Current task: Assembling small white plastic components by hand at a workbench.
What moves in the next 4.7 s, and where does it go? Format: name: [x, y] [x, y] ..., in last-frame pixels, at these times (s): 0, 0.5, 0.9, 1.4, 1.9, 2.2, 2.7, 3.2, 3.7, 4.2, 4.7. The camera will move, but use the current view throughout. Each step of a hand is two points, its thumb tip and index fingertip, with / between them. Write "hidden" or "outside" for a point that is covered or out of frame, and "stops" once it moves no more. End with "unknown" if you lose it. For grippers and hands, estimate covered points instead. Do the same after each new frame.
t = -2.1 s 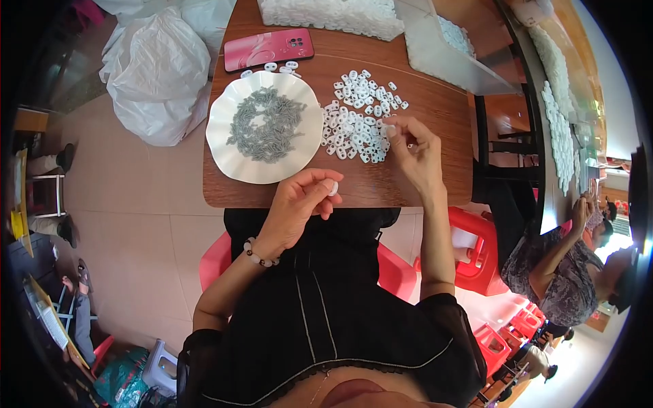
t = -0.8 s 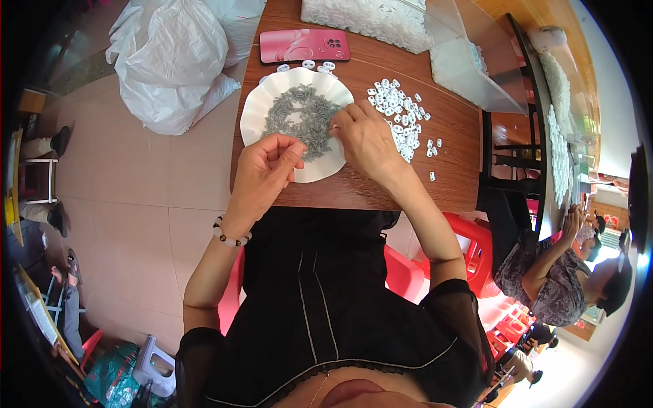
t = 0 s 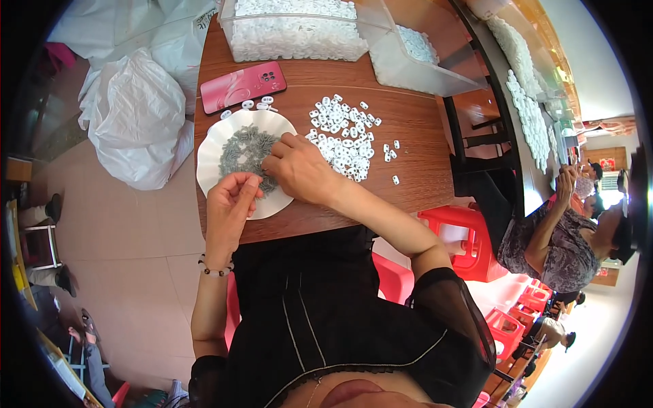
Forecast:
small metal spring: hidden [266, 157] [265, 168] [262, 162] [287, 186] [315, 205] [328, 203] stops
left hand: [255, 178]/[261, 181] [249, 175]/[257, 177] [261, 171]/[266, 175] [254, 166]/[265, 177] [282, 185]/[290, 196] [311, 205]/[315, 213] [322, 203]/[324, 205] stops
right hand: [272, 171]/[271, 166] [272, 162]/[270, 158] [274, 168]/[273, 163] [277, 165]/[272, 159] [298, 192]/[295, 183] [330, 211]/[325, 205] [339, 205]/[337, 195] [340, 204]/[340, 209] stops

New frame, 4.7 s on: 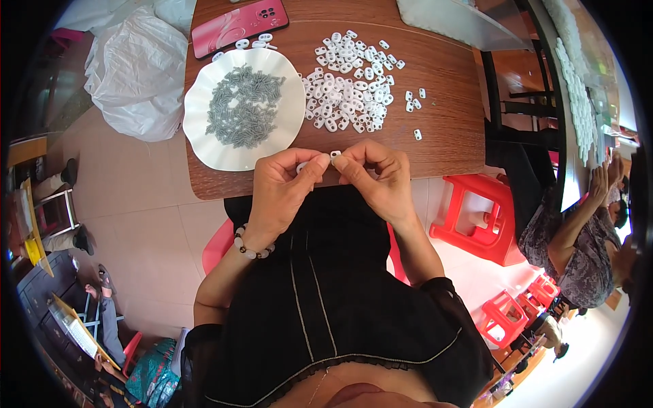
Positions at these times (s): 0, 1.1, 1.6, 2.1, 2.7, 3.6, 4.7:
white two-hole plastic insert: [336, 156] [339, 154] [336, 157] [336, 158] [336, 161] [400, 125] [400, 120]
right hand: [339, 160]/[342, 167] [344, 157]/[345, 165] [341, 160]/[345, 168] [340, 163]/[344, 169] [339, 165]/[342, 172] [400, 130]/[408, 136] [410, 101]/[411, 93]

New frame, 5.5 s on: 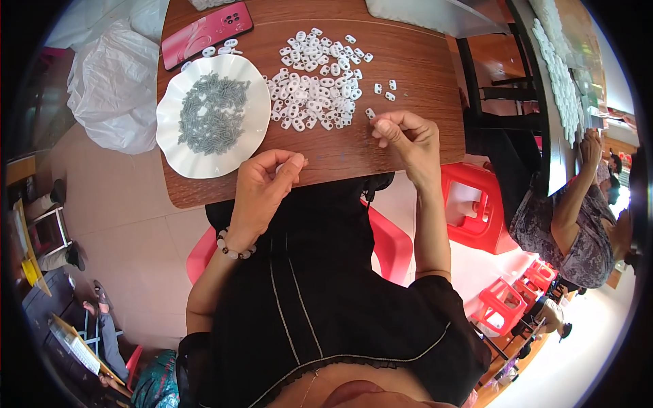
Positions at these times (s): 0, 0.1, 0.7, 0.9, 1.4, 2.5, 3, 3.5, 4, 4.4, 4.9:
white two-hole plastic insert: [353, 120] [347, 127] [321, 161] [319, 162] [318, 164] [317, 163] [315, 161] [316, 161] [351, 145] [345, 146] [316, 146]
left hand: [299, 160]/[303, 164] [301, 160]/[306, 165] [303, 164]/[308, 170] [304, 165]/[308, 170] [305, 166]/[308, 171] [303, 165]/[309, 169] [302, 162]/[309, 168] [304, 162]/[309, 167] [308, 158]/[309, 161] [219, 120]/[222, 131] [232, 102]/[226, 108]
right hand: [378, 122]/[374, 121] [365, 131]/[358, 134] [325, 159]/[321, 159] [323, 161]/[323, 165] [321, 162]/[324, 170] [320, 165]/[322, 169] [319, 162]/[320, 166] [320, 162]/[322, 167] [353, 146]/[354, 152] [348, 145]/[348, 152] [319, 145]/[322, 152]

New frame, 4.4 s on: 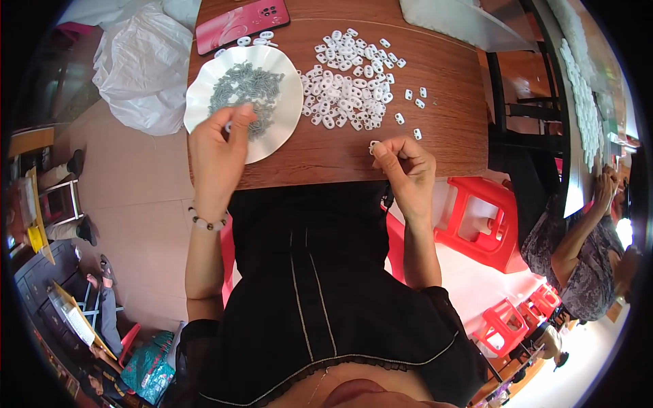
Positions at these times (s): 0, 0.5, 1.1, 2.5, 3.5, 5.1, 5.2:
white oval plastic housing: hidden hidden hidden hidden [221, 126] [263, 173] [267, 176]
white two-hole plastic insert: [374, 148] [347, 144] [343, 144] hidden hidden hidden hidden
small metal spring: hidden hidden hidden [244, 99] [257, 100] [298, 151] [303, 154]
left hand: [251, 109]/[251, 120] [264, 93]/[257, 98] [269, 92]/[260, 97] [234, 104]/[244, 108] [251, 107]/[254, 106] [292, 152]/[297, 161] [296, 155]/[300, 164]
right hand: [377, 147]/[377, 154] [349, 143]/[351, 151] [345, 144]/[345, 151] [260, 100]/[256, 95] [262, 95]/[264, 103] [309, 155]/[312, 150] [312, 159]/[315, 155]

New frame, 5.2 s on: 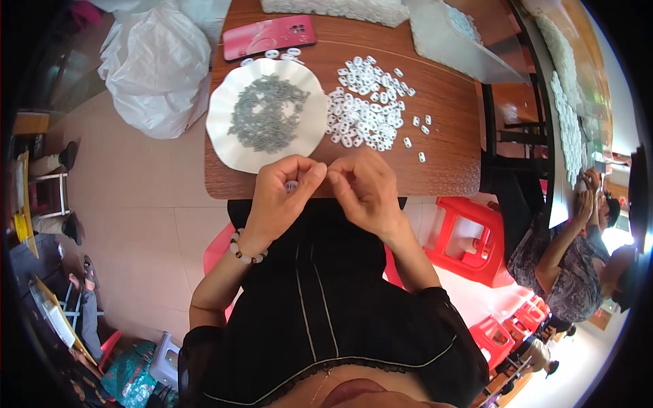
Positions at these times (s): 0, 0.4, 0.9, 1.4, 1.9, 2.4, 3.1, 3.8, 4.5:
white oval plastic housing: [291, 186] [319, 193] [324, 187] [325, 188] [324, 189] [322, 189] stops
white two-hole plastic insert: hidden hidden [365, 175] [365, 180] [365, 182] [360, 183] stops
small metal spring: [328, 168] [351, 182] [357, 176] [359, 180] [358, 182] [355, 182] stops
left hand: [322, 168]/[322, 177] [346, 181]/[346, 186] [351, 176]/[351, 180] [353, 180]/[350, 184] [353, 182]/[349, 185] [352, 182]/[347, 185] [352, 184]/[347, 188] [349, 182]/[345, 186] [346, 182]/[341, 185]
right hand: [336, 173]/[339, 169] [359, 184]/[362, 182] [369, 178]/[366, 168] [370, 182]/[368, 185] [370, 183]/[370, 188] [365, 186]/[368, 190] [363, 189]/[366, 193] [362, 185]/[364, 189] [361, 183]/[365, 188]

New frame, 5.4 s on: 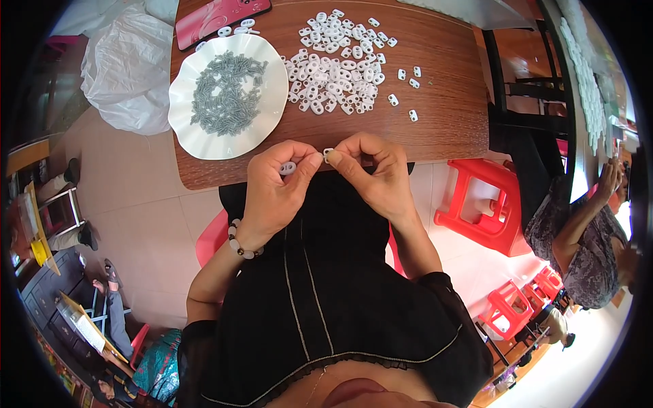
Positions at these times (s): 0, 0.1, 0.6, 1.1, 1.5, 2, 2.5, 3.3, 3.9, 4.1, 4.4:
white two-hole plastic insert: [329, 155] [327, 156] [353, 143] [394, 96] hidden hidden hidden hidden hidden hidden hidden
white two-hole plastic insert: hidden hidden hidden hidden hidden [362, 79] [351, 103] [336, 142] [332, 155] [331, 157] [329, 159]
small metal spring: [324, 156] [323, 157] [323, 153] [319, 154] [312, 156] [309, 152] [316, 147] [323, 147] [323, 156] stops
left hand: [318, 157]/[315, 161] [318, 157]/[315, 161] [317, 154]/[315, 158] [312, 154]/[312, 161] [306, 155]/[307, 162] [304, 153]/[305, 159] [310, 148]/[311, 155] [315, 148]/[315, 155] [315, 155]/[313, 162] stops
right hand: [333, 157]/[336, 160] [333, 158]/[335, 161] [358, 142]/[357, 148] [403, 102]/[409, 104] [369, 93]/[369, 81] [365, 80]/[370, 75] [357, 110]/[355, 102] [340, 139]/[335, 133] [337, 153]/[336, 155] [335, 157]/[336, 159] [335, 159]/[336, 161]

